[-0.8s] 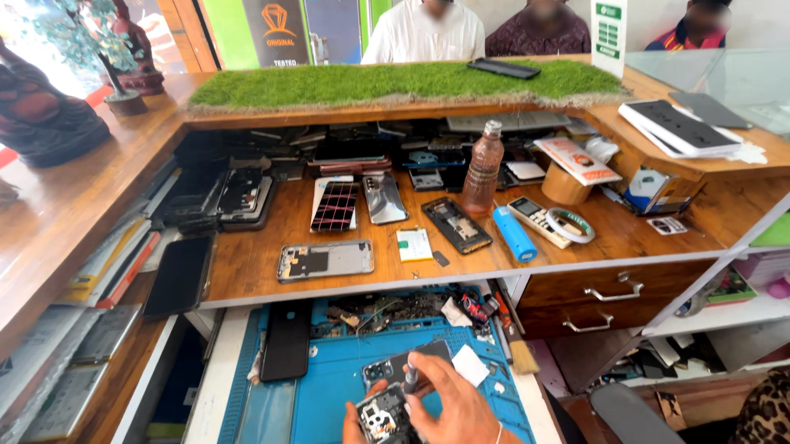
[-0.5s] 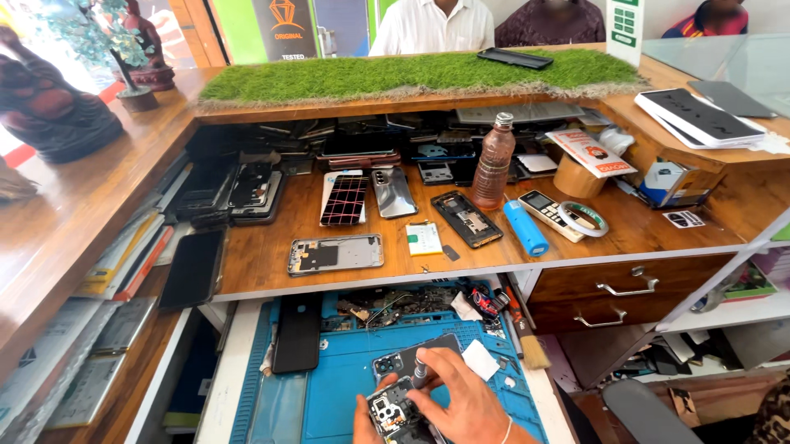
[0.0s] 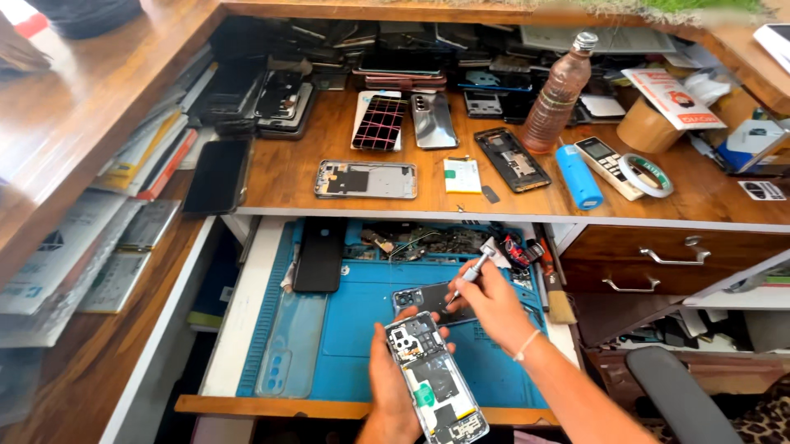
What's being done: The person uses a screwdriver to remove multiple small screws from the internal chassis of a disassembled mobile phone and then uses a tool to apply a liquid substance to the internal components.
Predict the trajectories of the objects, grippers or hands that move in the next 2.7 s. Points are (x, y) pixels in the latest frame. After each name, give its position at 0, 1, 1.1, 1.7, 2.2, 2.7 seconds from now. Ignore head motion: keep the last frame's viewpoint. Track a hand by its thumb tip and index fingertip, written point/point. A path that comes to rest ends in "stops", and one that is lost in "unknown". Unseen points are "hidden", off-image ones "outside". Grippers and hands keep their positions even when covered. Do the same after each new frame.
disassembled phone with exposed internals: (434, 377) (435, 384) (436, 382) (438, 385) (436, 382) (422, 353)
small silver screwdriver: (470, 273) (442, 369) (444, 364) (443, 359) (443, 377) hidden
right hand: (459, 281)/(459, 273) (447, 403)/(425, 357) (444, 385)/(429, 356) (453, 368)/(448, 350) (460, 380)/(450, 356) (456, 369)/(442, 350)

